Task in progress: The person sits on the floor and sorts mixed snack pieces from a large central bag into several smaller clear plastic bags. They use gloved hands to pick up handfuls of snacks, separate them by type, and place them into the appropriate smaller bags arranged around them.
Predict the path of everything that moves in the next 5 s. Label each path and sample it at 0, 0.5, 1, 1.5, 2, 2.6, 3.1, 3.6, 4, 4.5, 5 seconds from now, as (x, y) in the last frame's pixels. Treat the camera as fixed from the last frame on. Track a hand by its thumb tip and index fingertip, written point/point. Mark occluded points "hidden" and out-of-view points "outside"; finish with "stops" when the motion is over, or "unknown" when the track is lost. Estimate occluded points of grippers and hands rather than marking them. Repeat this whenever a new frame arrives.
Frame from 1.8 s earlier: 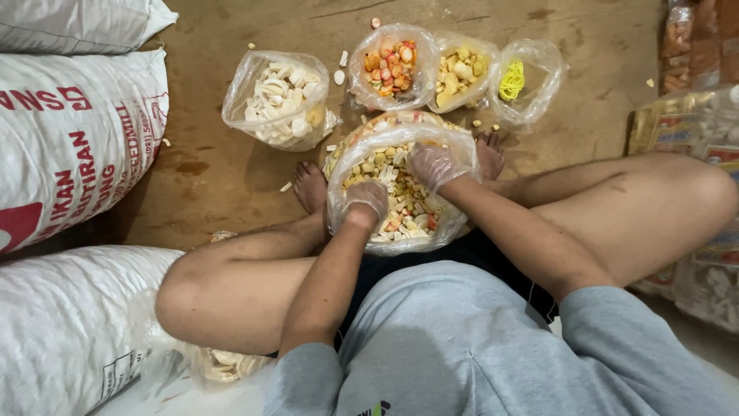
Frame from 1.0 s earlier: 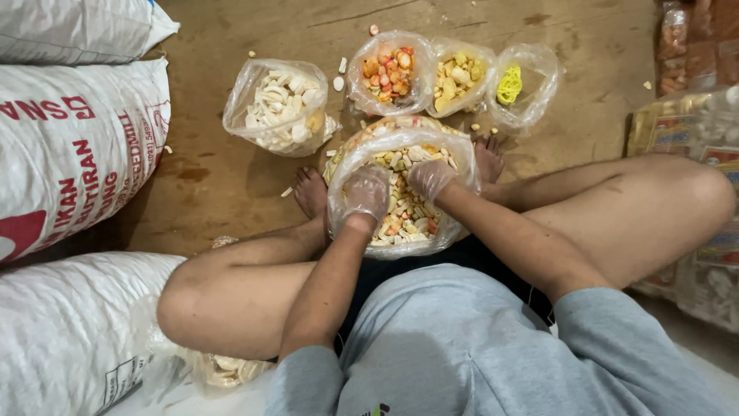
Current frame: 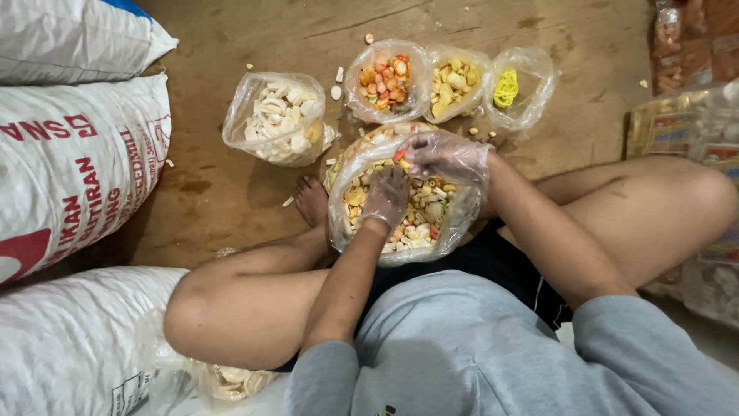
small orange and white cracker: hidden hidden hidden (423, 141) (417, 119) hidden hidden hidden hidden hidden hidden
left hand: (402, 194)/(400, 177) (395, 196)/(400, 176) (403, 192)/(403, 181) (430, 151)/(421, 140) (428, 168)/(418, 170) (386, 199)/(380, 202) (383, 194)/(378, 196) (382, 192)/(376, 194) (380, 188)/(375, 188) (376, 188)/(373, 187) (376, 189)/(373, 180)
right hand: (407, 157)/(403, 150) (420, 103)/(421, 75) (420, 115)/(416, 98) (437, 124)/(439, 106) (421, 119)/(417, 102) (409, 184)/(414, 175) (428, 161)/(432, 163) (450, 156)/(438, 166) (407, 173)/(418, 182) (413, 201)/(417, 198) (453, 142)/(440, 143)

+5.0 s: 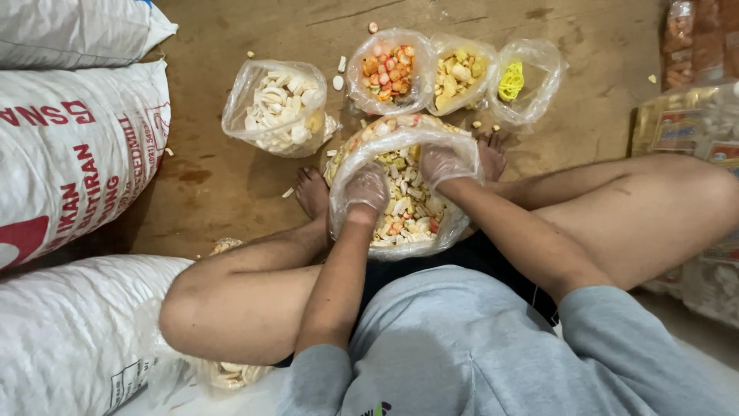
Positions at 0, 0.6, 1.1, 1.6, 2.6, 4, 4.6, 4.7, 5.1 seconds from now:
left hand: (378, 181)/(376, 172) (372, 177)/(373, 176) (373, 178)/(371, 177) (358, 166)/(358, 164) (374, 169)/(376, 165) (373, 184)/(370, 184) stops
right hand: (458, 135)/(445, 136) (399, 189)/(405, 183) (408, 172)/(416, 169) (448, 146)/(439, 143) (394, 183)/(399, 179) (405, 179)/(405, 172) (401, 165)/(409, 162) (398, 167)/(408, 166) (405, 171)/(408, 166)

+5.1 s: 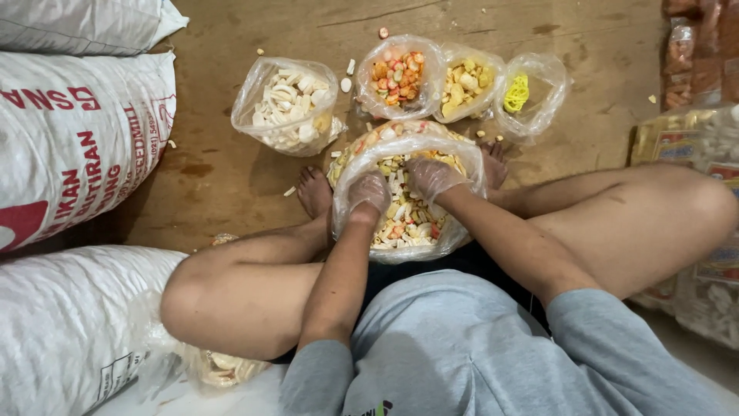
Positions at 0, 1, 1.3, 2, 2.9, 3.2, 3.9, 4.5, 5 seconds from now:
round yellow cracker: hidden (398, 188) (395, 188) (476, 69) hidden hidden hidden hidden hidden
pale yellow cracker piece: hidden hidden hidden hidden hidden hidden (412, 158) (429, 145) (409, 161)
left hand: (383, 187)/(375, 188) (382, 183)/(381, 185) (382, 181)/(380, 182) (384, 179)/(382, 172) (393, 190)/(393, 182) (394, 193)/(391, 184) (399, 199)/(390, 195) stops
right hand: (410, 176)/(413, 170) (406, 192)/(408, 191) (403, 182)/(396, 178) (476, 90)/(490, 72) (422, 170)/(424, 183) (428, 166)/(435, 171) (420, 156)/(411, 160) (437, 143)/(420, 153) (413, 164)/(402, 152)

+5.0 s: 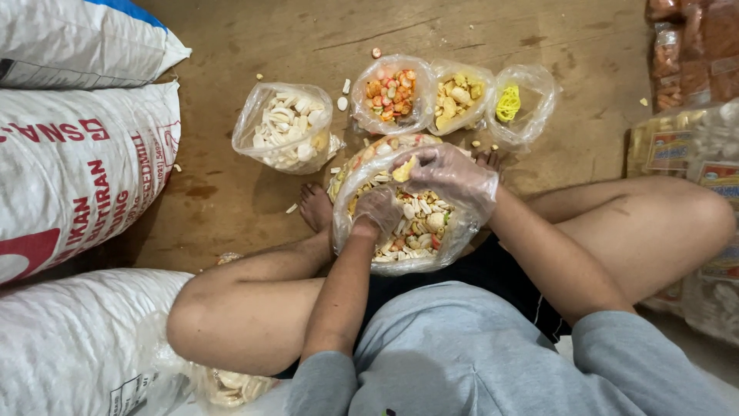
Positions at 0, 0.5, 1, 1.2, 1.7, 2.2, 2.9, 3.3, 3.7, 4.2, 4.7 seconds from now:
pale yellow cracker piece: (403, 171) (430, 154) hidden hidden hidden hidden hidden hidden hidden hidden hidden
white oblong cracker: hidden hidden hidden hidden hidden hidden (410, 189) (383, 195) hidden hidden hidden
left hand: (401, 208)/(391, 199) (401, 209)/(392, 200) (398, 204)/(395, 197) (399, 207)/(393, 190) (394, 185)/(391, 189) (386, 179)/(390, 184) (376, 177)/(377, 183) (386, 199)/(384, 194) (411, 203)/(406, 202) (390, 140)/(388, 132) (326, 133)/(285, 116)
right hand: (407, 173)/(396, 163) (434, 154)/(416, 155) (481, 96)/(483, 67) (493, 88)/(487, 72) (417, 209)/(413, 195) (417, 195)/(420, 202) (408, 182)/(403, 174) (383, 190)/(377, 179) (330, 137)/(321, 104) (447, 146)/(439, 135) (426, 189)/(418, 171)

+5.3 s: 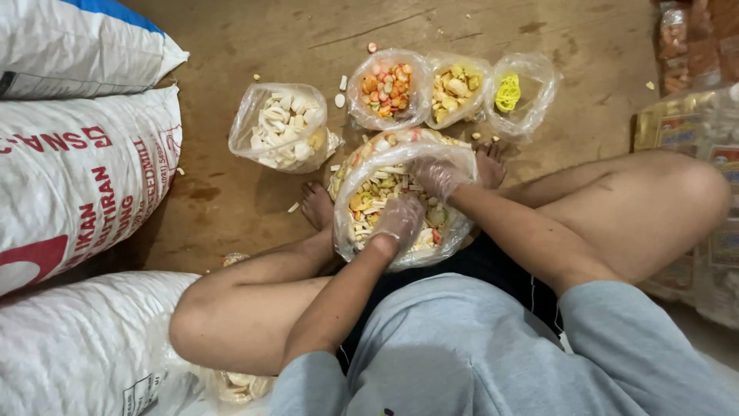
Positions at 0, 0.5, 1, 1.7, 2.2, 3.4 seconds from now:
left hand: (413, 220)/(415, 207) (409, 217)/(409, 215) (396, 191)/(393, 191) (390, 197)/(388, 189) (392, 190)/(391, 180) (396, 181)/(394, 180)
right hand: (410, 170)/(412, 163) (419, 170)/(422, 168) (454, 109)/(456, 96) (416, 169)/(419, 167) (436, 167)/(440, 162) (404, 176)/(399, 174)

